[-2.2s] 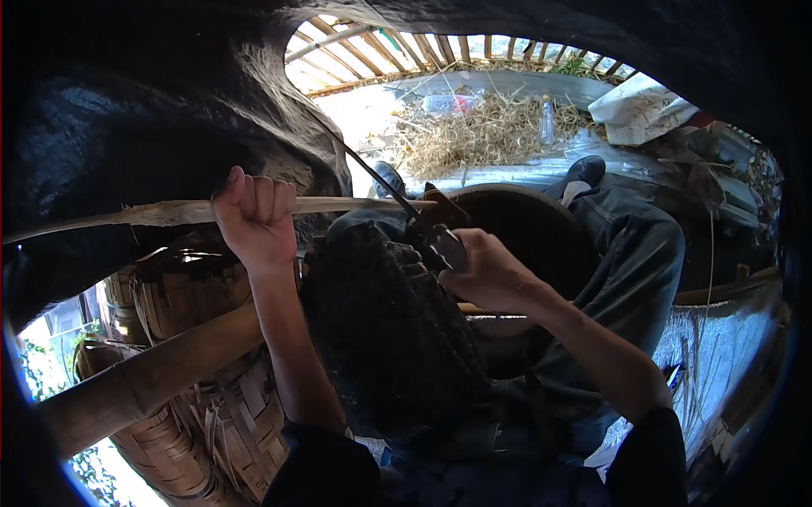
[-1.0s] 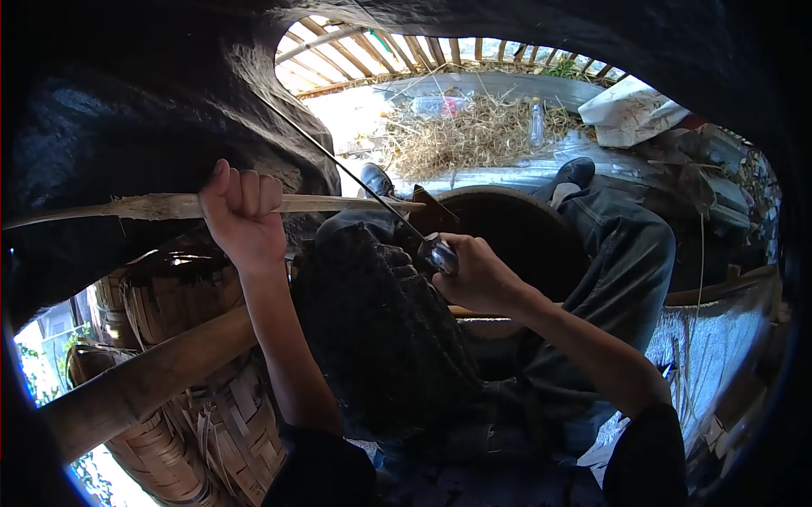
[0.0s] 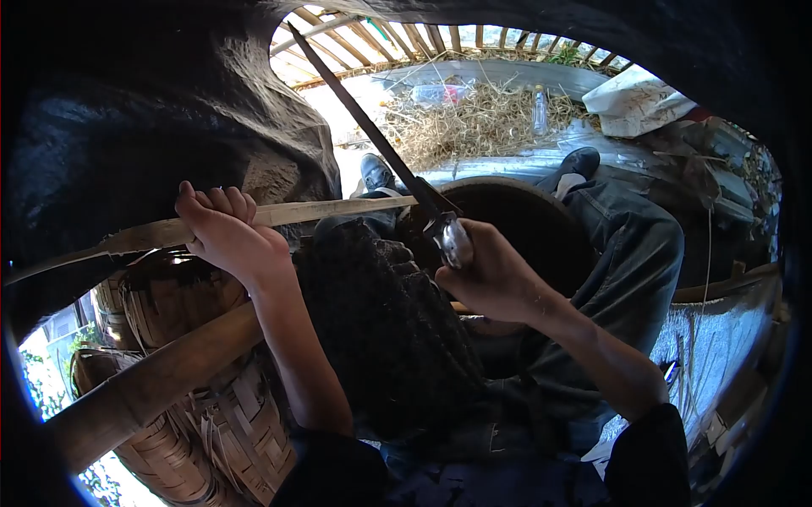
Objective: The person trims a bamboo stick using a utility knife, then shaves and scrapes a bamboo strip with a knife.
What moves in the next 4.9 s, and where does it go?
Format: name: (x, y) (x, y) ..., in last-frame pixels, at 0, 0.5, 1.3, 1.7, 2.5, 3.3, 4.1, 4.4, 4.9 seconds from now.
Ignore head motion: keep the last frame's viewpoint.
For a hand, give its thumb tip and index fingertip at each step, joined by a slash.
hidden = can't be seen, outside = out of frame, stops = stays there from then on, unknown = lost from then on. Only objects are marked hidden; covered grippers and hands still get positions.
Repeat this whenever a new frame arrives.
long bamboo strip: (175, 232) (171, 232) (180, 235) (179, 216) hidden (182, 209) (178, 218) stops
long-bladed knife with metal handle: (406, 175) (380, 196) (405, 193) (405, 198) (398, 207) (378, 171) (388, 201) (412, 213) (404, 205)
left hand: (186, 178)/(211, 229) (184, 182)/(210, 228) (199, 179)/(225, 228) (199, 164)/(221, 215) unknown
right hand: (442, 273)/(450, 263) (428, 288)/(432, 273) (434, 268)/(439, 263) (436, 275)/(438, 271) (426, 286)/(431, 280) (426, 278)/(430, 264) (442, 274)/(444, 258) (450, 277)/(451, 266) (455, 259)/(453, 249)

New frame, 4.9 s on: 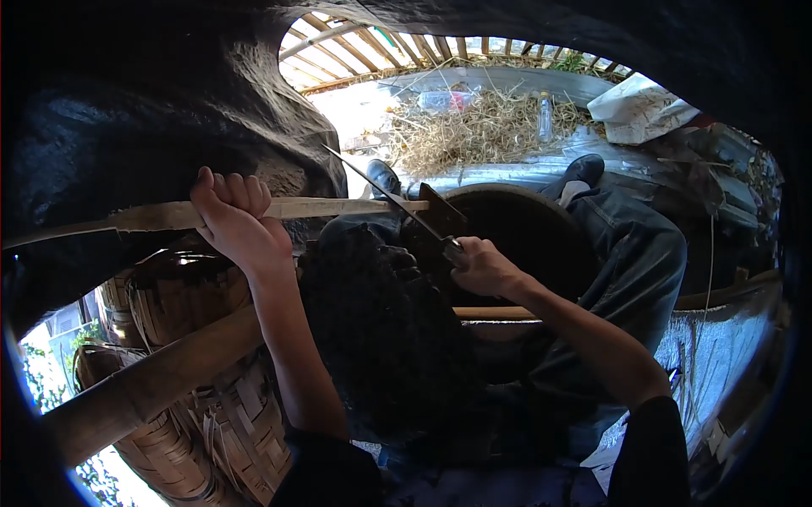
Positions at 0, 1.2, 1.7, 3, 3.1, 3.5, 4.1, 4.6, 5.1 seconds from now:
long bamboo strip: (185, 215) hidden (196, 176) (221, 173) (220, 175) (216, 188) (128, 209) (150, 215) (158, 194)
long-bladed knife with metal handle: (409, 212) (448, 168) (451, 164) (430, 174) (433, 167) (408, 154) (426, 166) (386, 216) (409, 208)
right hand: (458, 265)/(456, 255) (485, 231)/(490, 220) (488, 229)/(493, 219) (484, 235)/(483, 227) (486, 232)/(487, 224) (468, 251)/(472, 241) (477, 268)/(487, 264) (430, 317)/(432, 313) (436, 300)/(440, 295)

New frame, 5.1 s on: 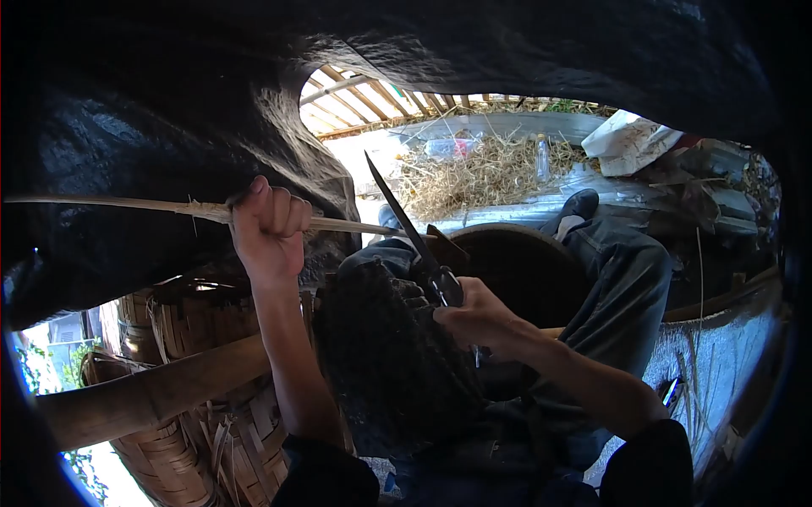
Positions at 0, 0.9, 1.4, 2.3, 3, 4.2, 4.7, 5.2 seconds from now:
long-bladed knife with metal handle: (416, 241) (415, 228) (390, 212) (387, 232) (373, 229) (444, 245) (405, 238) (392, 224)
left hand: (252, 179)/(254, 230) (250, 164)/(250, 216) (238, 170)/(242, 223) (244, 163)/(247, 216) (239, 162)/(242, 214) (240, 171)/(244, 224) (238, 170)/(243, 224) (245, 172)/(247, 226)
right hand: (439, 317)/(443, 314) (438, 310)/(440, 306) (411, 308)/(418, 302) (417, 323)/(420, 316) (418, 316)/(425, 304) (477, 305)/(483, 300) (436, 308)/(438, 303) (425, 302)/(428, 299)

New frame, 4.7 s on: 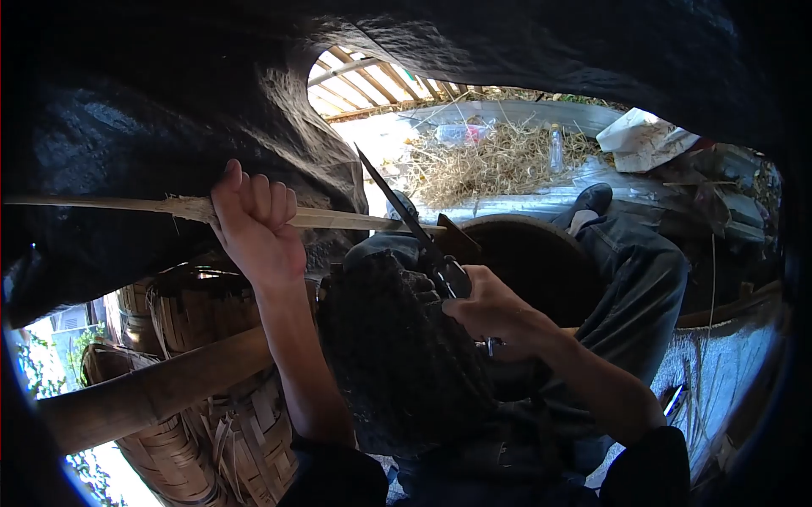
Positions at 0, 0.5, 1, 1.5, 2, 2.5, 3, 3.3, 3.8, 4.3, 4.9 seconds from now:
long-bladed knife with metal handle: (419, 232) (406, 219) (406, 197) (401, 207) (402, 241) (408, 243) (446, 247) (431, 209) (401, 217) (424, 209) (410, 234)
left hand: (234, 159)/(241, 219) (242, 161)/(245, 221) (233, 161)/(237, 219) (232, 161)/(238, 218) (234, 162)/(241, 221) (228, 163)/(234, 219) (222, 169)/(229, 226) (220, 166)/(228, 220) (223, 183)/(233, 233) (225, 182)/(234, 235) (230, 179)/(238, 229)
right hand: (450, 308)/(452, 302) (440, 304)/(443, 301) (439, 301)/(443, 293) (436, 307)/(441, 289) (437, 325)/(442, 309) (443, 318)/(447, 303) (470, 301)/(474, 293) (468, 298)/(473, 287) (436, 307)/(437, 293) (455, 301)/(459, 288) (437, 324)/(436, 318)

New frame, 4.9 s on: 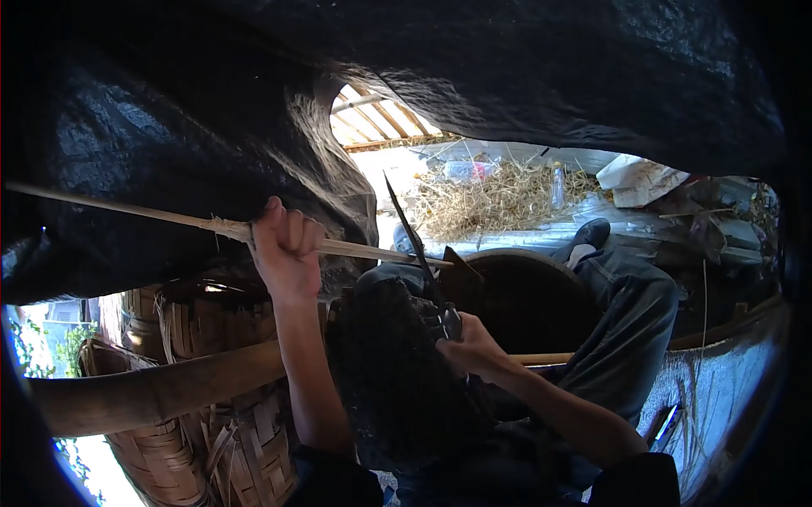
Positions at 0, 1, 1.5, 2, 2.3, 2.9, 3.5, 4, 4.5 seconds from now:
long-bladed knife with metal handle: (422, 262) (415, 267) (427, 271) (440, 274) (433, 248) (440, 268) (438, 254) (438, 260) (448, 258)
left hand: (271, 198)/(272, 244) (266, 184)/(272, 233) (262, 191)/(268, 239) (262, 190)/(265, 238) (261, 185)/(264, 235) (271, 187)/(271, 241) (270, 187)/(270, 239) (262, 189)/(263, 239) (267, 182)/(266, 233)
right hand: (443, 345)/(443, 339) (437, 334)/(439, 321) (451, 336)/(451, 323) (457, 330)/(458, 325) (454, 323)/(455, 320) (453, 328)/(452, 325) (460, 322)/(462, 314) (475, 317)/(480, 310) (484, 313)/(486, 308)

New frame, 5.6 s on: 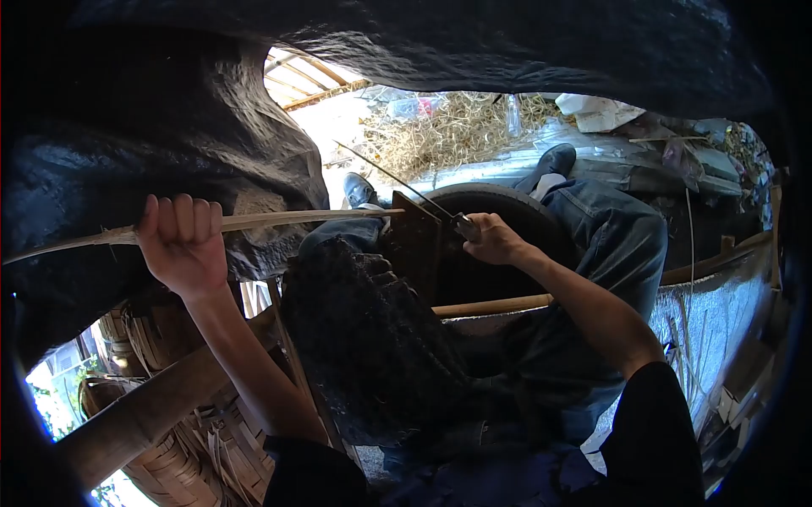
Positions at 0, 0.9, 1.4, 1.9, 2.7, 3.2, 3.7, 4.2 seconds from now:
long bamboo strip: (132, 234) (149, 241) (161, 229) (171, 235) (179, 231) (176, 227) (173, 221) (171, 222)
long-bladed knife with metal handle: (419, 195) (415, 205) (425, 197) (416, 199) (374, 228) (385, 231) (366, 215) (364, 223)
left hand: (149, 198)/(165, 243) (143, 205)/(174, 191) (165, 181)/(205, 222) (209, 184)/(218, 240) (236, 181)/(242, 240) (224, 176)/(230, 236) (219, 173)/(225, 233) (214, 171)/(223, 230)
right hand: (467, 242)/(466, 235) (467, 295)/(476, 286) (472, 289)/(483, 281) (466, 294)/(478, 284) (426, 330)/(423, 316) (438, 313)/(442, 296) (425, 310)/(427, 295) (424, 311)/(422, 294)

